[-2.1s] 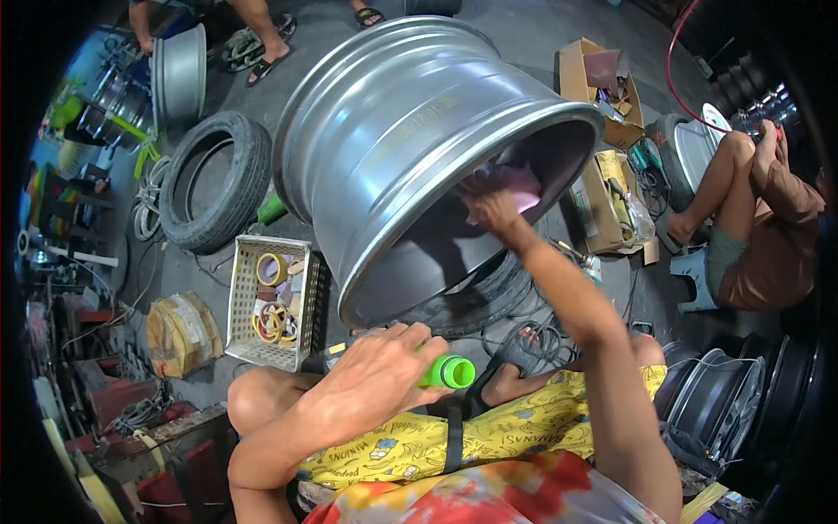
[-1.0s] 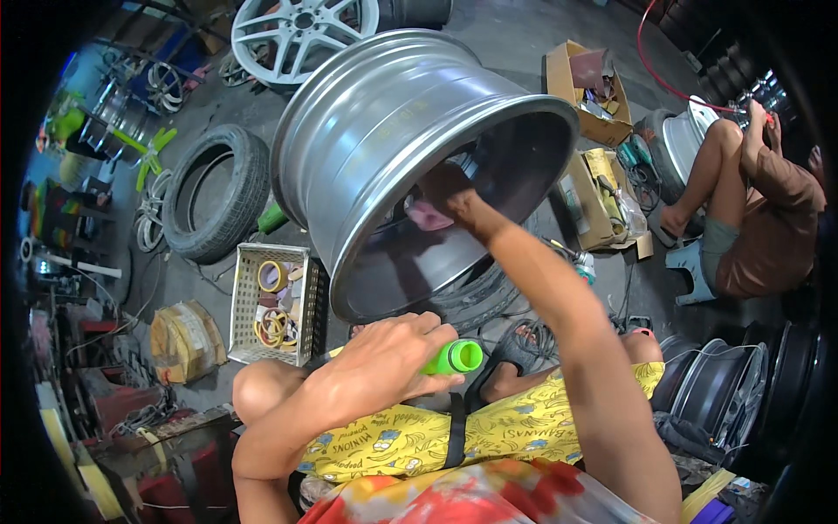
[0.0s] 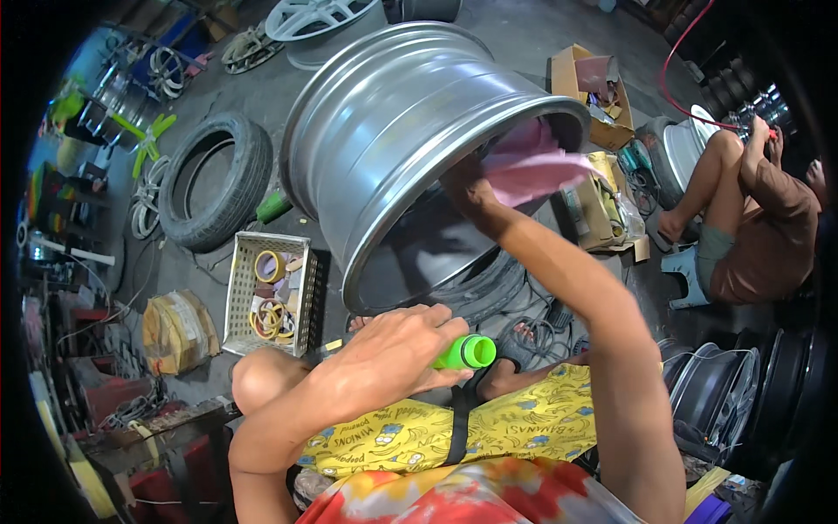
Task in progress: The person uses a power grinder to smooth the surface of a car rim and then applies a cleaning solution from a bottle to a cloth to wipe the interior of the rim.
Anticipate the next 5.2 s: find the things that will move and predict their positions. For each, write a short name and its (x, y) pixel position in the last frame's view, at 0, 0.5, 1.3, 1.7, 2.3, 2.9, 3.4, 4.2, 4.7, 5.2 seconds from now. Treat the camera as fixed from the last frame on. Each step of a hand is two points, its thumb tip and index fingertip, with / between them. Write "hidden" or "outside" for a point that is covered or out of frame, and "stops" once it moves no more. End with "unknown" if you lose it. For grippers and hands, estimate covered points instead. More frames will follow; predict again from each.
green plastic bottle: (452, 352) (410, 357) (433, 351) (437, 357) (440, 350) (450, 345) (458, 353) (442, 372) (435, 371) (426, 376)
pink cloth: (528, 166) (423, 248) (426, 220) (445, 218) (460, 227) (460, 226) (512, 165) (424, 205) (532, 170) (398, 247)
left hand: (460, 375)/(450, 338) (441, 379)/(433, 344) (445, 373)/(438, 340) (451, 376)/(440, 341) (453, 371)/(443, 338) (453, 371)/(451, 336) (461, 370)/(448, 336) (446, 383)/(436, 348) (446, 385)/(432, 350) (447, 380)/(437, 344)
right hand: (431, 172)/(422, 160) (442, 196)/(434, 192) (429, 178)/(426, 165) (435, 174)/(432, 158) (446, 181)/(429, 172) (433, 189)/(431, 173) (439, 163)/(430, 150) (458, 144)/(433, 140) (465, 173)/(442, 160) (433, 186)/(422, 179)

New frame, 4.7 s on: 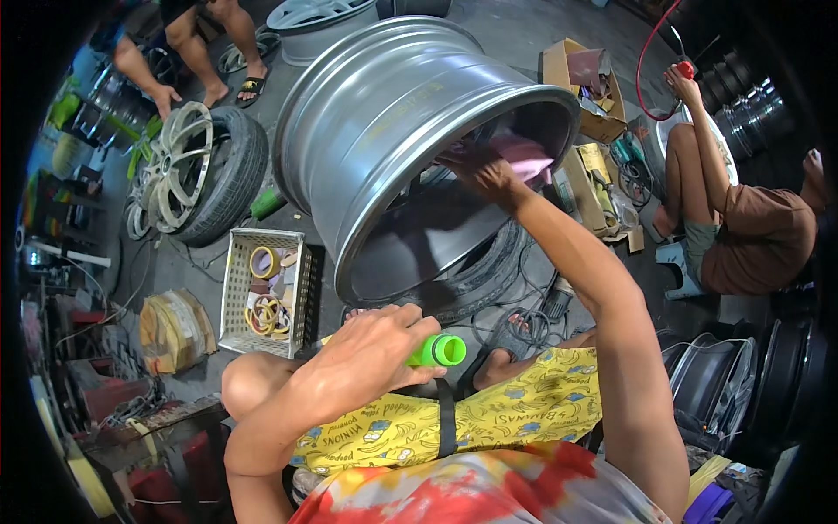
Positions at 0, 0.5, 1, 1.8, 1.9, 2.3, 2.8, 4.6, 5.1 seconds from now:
green plastic bottle: (424, 351) (416, 351) (454, 337) (467, 357) stops
pink cloth: (520, 160) (388, 240) (556, 252) (567, 269) (565, 271) (551, 264) (538, 271) (494, 173) (397, 240)
left hand: (439, 372)/(424, 338) (440, 368)/(429, 332) (457, 351)/(455, 320) (451, 366)/(463, 339) (438, 365)/(441, 338) (294, 228)/(287, 234) (276, 177)/(294, 185) (254, 143)/(264, 141) (225, 149)/(244, 145)
right hand: (453, 165)/(430, 153) (422, 178)/(410, 172) (542, 206)/(519, 202) (555, 236)/(550, 218) (556, 241)/(550, 223) (552, 242)/(542, 221) (523, 248)/(517, 233) (439, 178)/(439, 178) (410, 185)/(407, 178)

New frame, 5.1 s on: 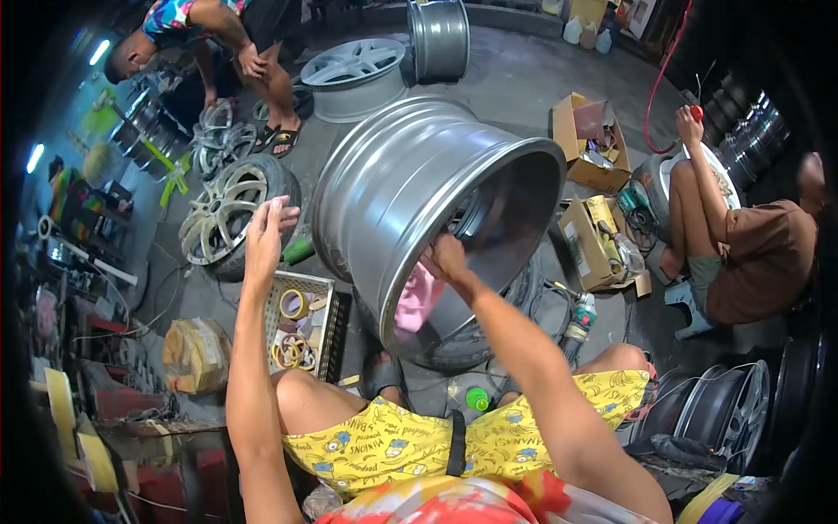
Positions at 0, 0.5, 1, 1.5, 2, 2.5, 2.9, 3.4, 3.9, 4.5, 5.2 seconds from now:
green plastic bottle: (477, 398) (477, 398) (477, 398) (477, 398) (477, 398) (477, 398) (469, 397) (471, 396) (474, 332) (477, 316) (460, 341)
pink cloth: (419, 291) (516, 236) (459, 269) (548, 278) (563, 294) (582, 275) (643, 253) (606, 263) (587, 289) (559, 310) (547, 329)
left hand: (274, 198)/(288, 196) (271, 206)/(285, 206) (257, 189)/(275, 185) (504, 301)/(505, 292) (538, 253)/(541, 248) (511, 266)/(510, 258) (458, 409)/(475, 378) (478, 404)/(482, 379) (490, 340)/(469, 313) (503, 314)/(473, 292) (497, 326)/(462, 313)
right hand: (431, 242)/(429, 236) (451, 239)/(452, 238) (470, 221)/(453, 221) (573, 240)/(554, 231) (596, 249)/(573, 239) (625, 241)/(613, 223) (692, 216)/(674, 180) (602, 239)/(609, 203) (578, 248)/(574, 221) (550, 279)/(538, 261) (532, 302)/(524, 299)

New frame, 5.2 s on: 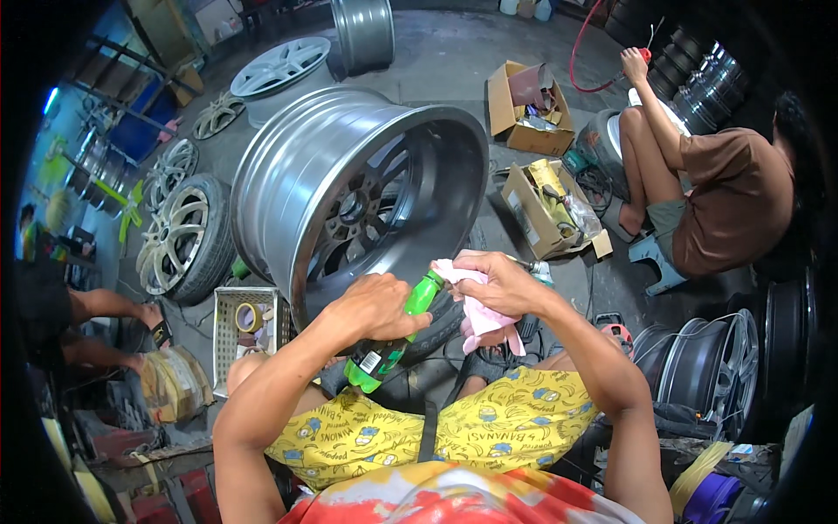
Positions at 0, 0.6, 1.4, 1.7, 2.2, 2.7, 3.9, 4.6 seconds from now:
green plastic bottle: (392, 335) (392, 345) (388, 347) (376, 353) (373, 360) (380, 360) (375, 359) (361, 362)
pink cloth: (483, 309) (482, 322) (429, 211) (378, 289) (414, 244) (438, 176) (439, 214) (440, 218)
left hand: (428, 314)/(393, 305) (423, 336)/(388, 327) (402, 366)/(375, 343) (395, 369)/(369, 348) (396, 376)/(371, 353) (407, 376)/(381, 353) (403, 382)/(376, 349) (392, 383)/(368, 349)
right hand: (461, 283)/(454, 281) (459, 287)/(436, 278) (371, 228)/(364, 219) (368, 234)/(367, 229) (372, 226)/(373, 218) (384, 212)/(377, 206) (395, 227)/(391, 222) (378, 220)/(376, 214)

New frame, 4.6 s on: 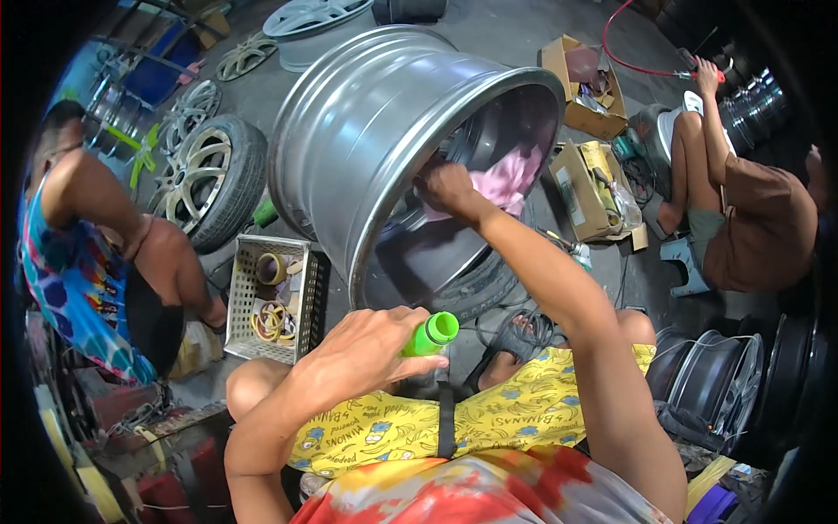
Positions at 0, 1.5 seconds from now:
green plastic bottle: (419, 339) (466, 338)
pink cloth: (498, 183) (477, 222)
left hand: (447, 364)/(421, 321) (460, 364)/(438, 326)

